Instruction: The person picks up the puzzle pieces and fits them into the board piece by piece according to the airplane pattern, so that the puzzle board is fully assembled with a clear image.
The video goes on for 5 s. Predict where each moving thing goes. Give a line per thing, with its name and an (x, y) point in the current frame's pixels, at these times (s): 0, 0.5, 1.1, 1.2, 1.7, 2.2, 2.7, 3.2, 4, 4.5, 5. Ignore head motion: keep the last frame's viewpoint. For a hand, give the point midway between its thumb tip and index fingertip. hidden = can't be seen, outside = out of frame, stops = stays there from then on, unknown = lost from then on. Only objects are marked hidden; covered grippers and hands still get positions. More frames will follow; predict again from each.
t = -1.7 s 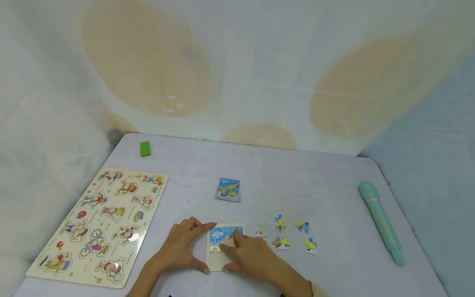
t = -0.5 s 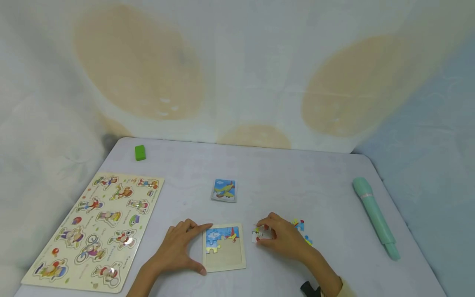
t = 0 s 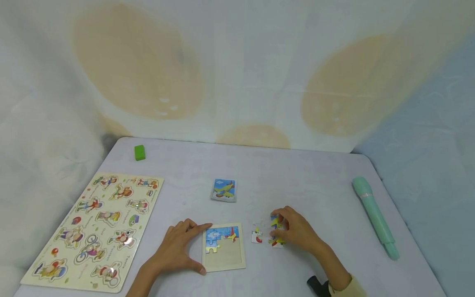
blue jigsaw piece with yellow fuselage: (275, 221) (276, 221) (276, 220) (274, 220) (260, 227) (246, 234) (233, 241) (225, 245) stops
right hand: (272, 225) (275, 223) (274, 223) (273, 223) (259, 230) (244, 236) (231, 244) (222, 247) (220, 256) (222, 257) (227, 250)

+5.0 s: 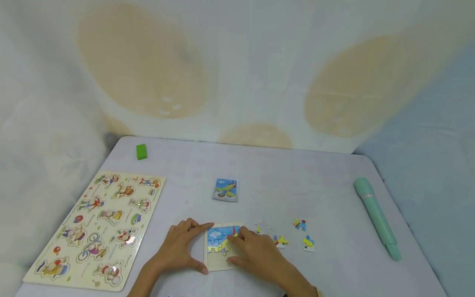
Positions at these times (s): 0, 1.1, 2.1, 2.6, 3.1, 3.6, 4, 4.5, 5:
blue jigsaw piece with red patch and yellow tab: (301, 224) (301, 226) (300, 225) (301, 225) (297, 226) (284, 231) (269, 236) (251, 240) (237, 241)
right hand: (229, 249) (295, 228) (303, 226) (304, 227) (301, 228) (286, 232) (272, 237) (255, 241) (240, 244)

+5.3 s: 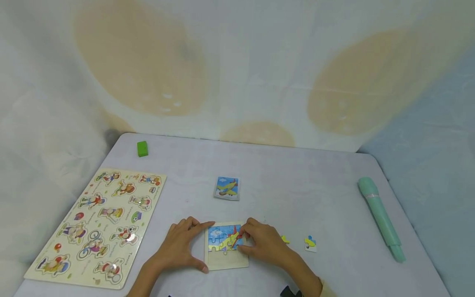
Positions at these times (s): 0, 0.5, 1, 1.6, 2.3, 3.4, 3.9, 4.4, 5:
white corner jigsaw piece with red spot: (260, 235) (260, 235) (260, 235) (260, 236) (259, 234) (251, 243) (228, 256) (214, 257) (213, 257)
right hand: (240, 243) (235, 246) (235, 257) (257, 240) (260, 235) (252, 244) (228, 255) (214, 256) (214, 270)

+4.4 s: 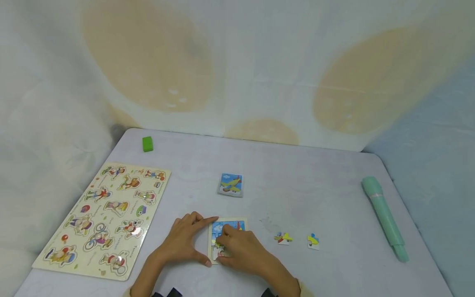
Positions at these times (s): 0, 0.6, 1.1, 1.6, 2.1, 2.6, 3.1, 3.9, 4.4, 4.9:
yellow and white jigsaw piece with red engine: (284, 238) (284, 238) (284, 238) (284, 238) (284, 238) (284, 238) (284, 241) (267, 246) (252, 248) (232, 249)
right hand: (217, 252) (217, 265) (218, 270) (244, 255) (281, 242) (286, 241) (287, 244) (270, 249) (253, 251) (234, 252)

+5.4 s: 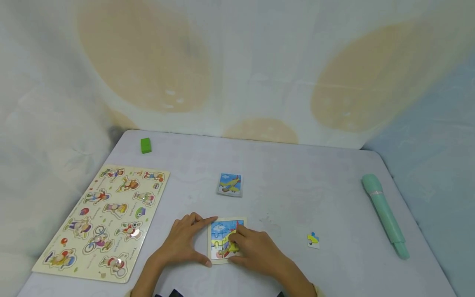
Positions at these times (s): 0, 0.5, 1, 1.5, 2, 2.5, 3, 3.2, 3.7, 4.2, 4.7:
corner jigsaw piece with yellow wing tip: (314, 240) (314, 240) (314, 240) (314, 240) (315, 239) (314, 240) (312, 240) (307, 239) (274, 248) (248, 250) (240, 250)
right hand: (230, 252) (229, 270) (235, 261) (291, 242) (312, 241) (313, 241) (312, 241) (306, 241) (274, 251) (248, 252) (240, 249)

